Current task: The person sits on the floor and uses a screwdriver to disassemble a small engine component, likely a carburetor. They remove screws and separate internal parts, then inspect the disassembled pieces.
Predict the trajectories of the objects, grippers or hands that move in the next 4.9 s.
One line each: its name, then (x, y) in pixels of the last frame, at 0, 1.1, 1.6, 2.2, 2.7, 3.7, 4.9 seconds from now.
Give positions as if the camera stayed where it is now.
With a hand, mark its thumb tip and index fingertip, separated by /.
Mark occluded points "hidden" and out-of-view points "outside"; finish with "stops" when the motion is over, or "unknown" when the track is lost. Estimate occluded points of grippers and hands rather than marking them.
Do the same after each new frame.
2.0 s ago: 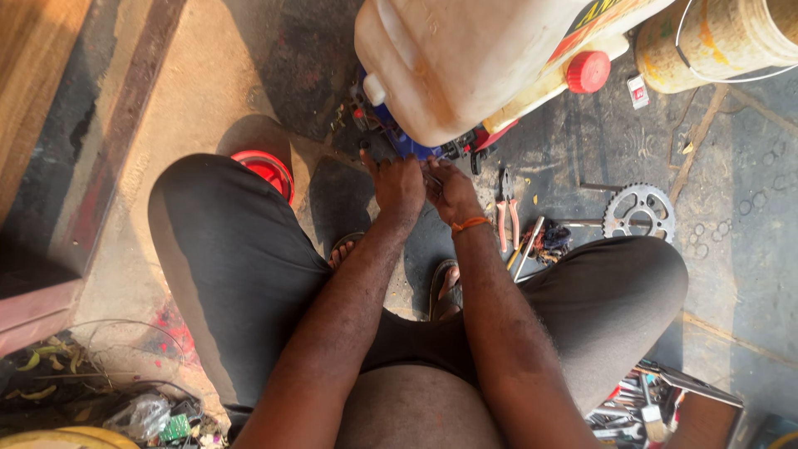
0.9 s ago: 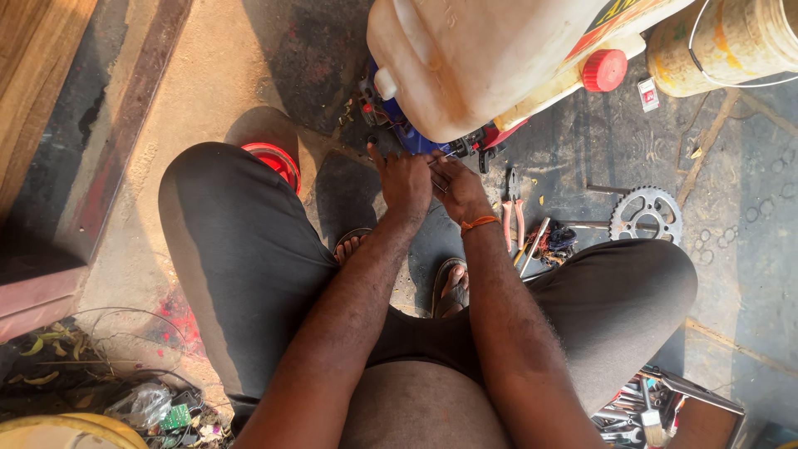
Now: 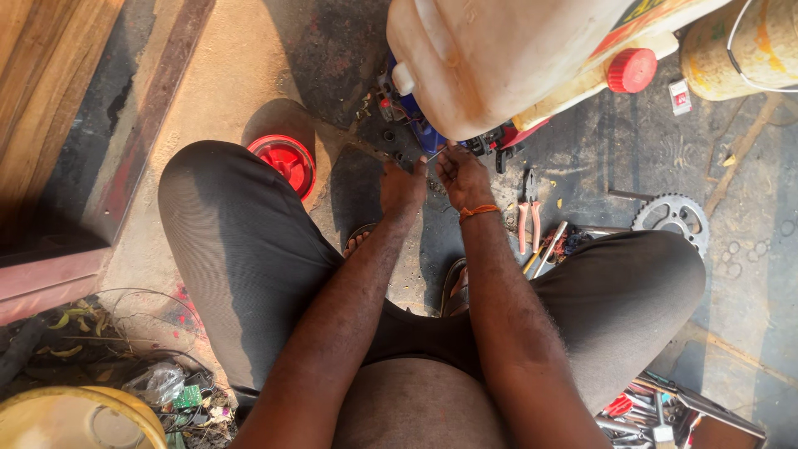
teal T-handle screwdriver: (426, 161) (413, 148) (417, 147) (418, 158) (413, 156) (430, 153) (431, 156)
left hand: (426, 159)/(390, 164) (408, 146)/(407, 150) (403, 130)/(405, 136) (397, 156)/(416, 154) (392, 141)/(381, 157) (424, 146)/(422, 148) (424, 142)/(426, 137)
right hand: (453, 137)/(447, 138) (456, 116)/(453, 120) (450, 122)/(437, 124) (447, 133)/(435, 128) (436, 136)/(433, 133) (439, 137)/(435, 131) (442, 132)/(436, 131)

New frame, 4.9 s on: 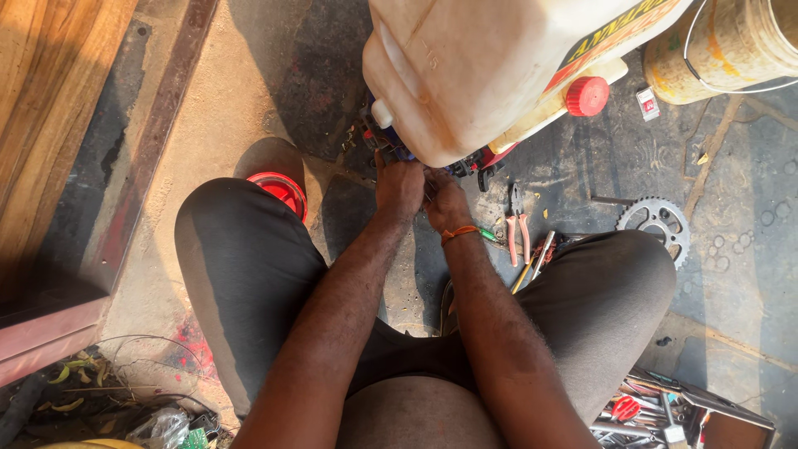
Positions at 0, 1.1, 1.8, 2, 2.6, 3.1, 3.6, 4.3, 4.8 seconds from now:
teal T-handle screwdriver: (425, 182) (412, 171) stops
left hand: (417, 170)/(418, 165) (402, 172)/(404, 170) (405, 164)/(406, 164) (404, 172)/(405, 171) (403, 172)/(405, 169) (398, 168)/(396, 166) (395, 169)/(391, 169) (402, 174)/(394, 170) (401, 174)/(399, 171)
right hand: (433, 159)/(428, 159) (420, 152)/(415, 145) (417, 153)/(411, 151) stops

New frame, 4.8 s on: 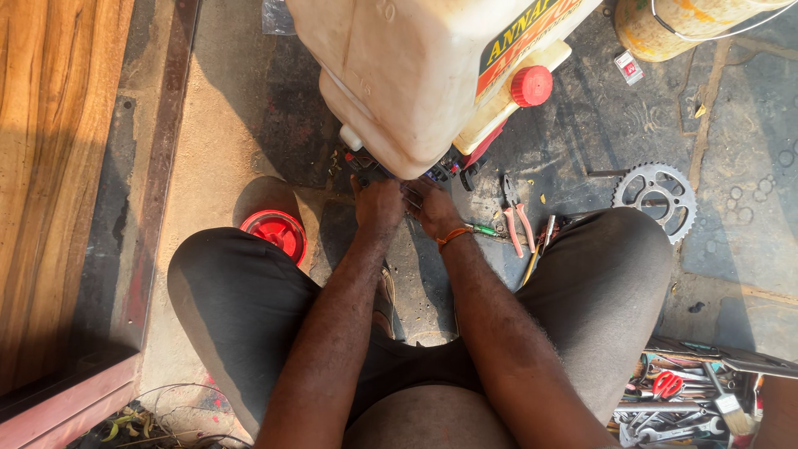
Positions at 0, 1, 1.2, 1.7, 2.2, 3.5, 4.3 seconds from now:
left hand: (398, 192)/(396, 189) (401, 202)/(400, 202) (408, 207)/(405, 204) (410, 207)/(404, 203) (408, 193)/(407, 195) (407, 195)/(409, 198) (407, 199)/(402, 195)
right hand: (411, 174)/(405, 170) (416, 180)/(415, 181) (420, 180)/(420, 181) (418, 177)/(417, 179) (417, 172)/(424, 178) (421, 177)/(413, 175) (418, 179)/(420, 183)

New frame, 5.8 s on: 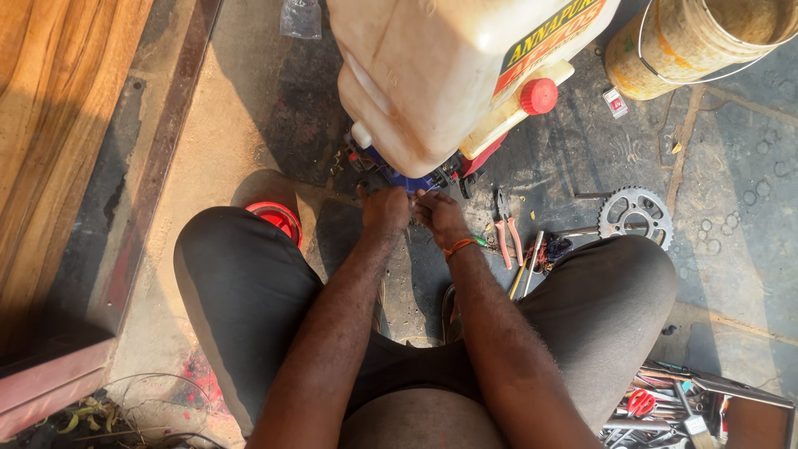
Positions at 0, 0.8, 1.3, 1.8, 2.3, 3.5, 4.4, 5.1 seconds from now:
teal T-handle screwdriver: (411, 200) (463, 242) (481, 263) stops
left hand: (410, 199)/(402, 204) (435, 167)/(440, 189) (435, 178)/(443, 191) (431, 181)/(441, 193) (428, 183)/(432, 194) (432, 181)/(433, 192) (419, 181)/(425, 199) (433, 176)/(434, 189)
right hand: (416, 185)/(415, 187) (467, 250)/(467, 248) (538, 180)/(551, 153) (503, 227)/(514, 204) (493, 224)/(502, 191) (498, 225)/(507, 193) (467, 407)/(466, 346) (514, 299)/(517, 261)

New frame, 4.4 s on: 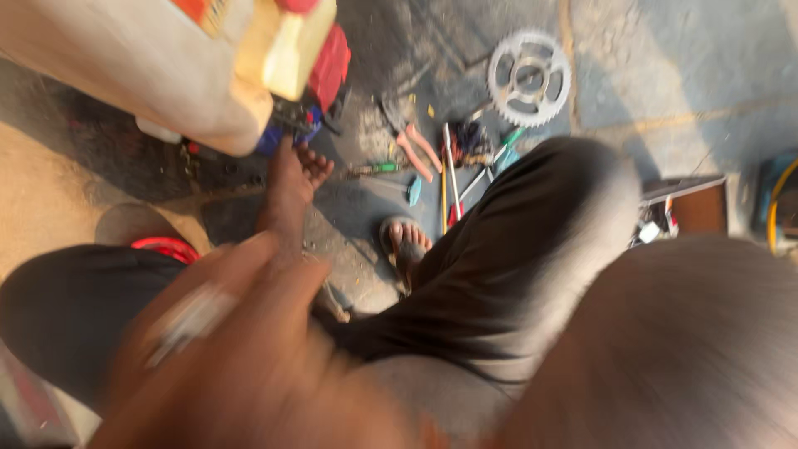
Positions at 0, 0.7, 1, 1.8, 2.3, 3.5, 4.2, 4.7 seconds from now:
left hand: (290, 125)/(307, 141) (300, 112)/(309, 126) (301, 119)/(310, 126) (290, 119)/(314, 129) (297, 116)/(290, 114) (291, 112)/(295, 118) (286, 108)/(296, 115) (281, 112)/(296, 123)
right hand: (397, 362)/(372, 304) (397, 233)/(390, 185) (414, 161)/(432, 137) (393, 165)/(390, 98) (392, 173)/(386, 102) (389, 177)/(386, 110) (385, 178)/(377, 111) (391, 176)/(384, 111)

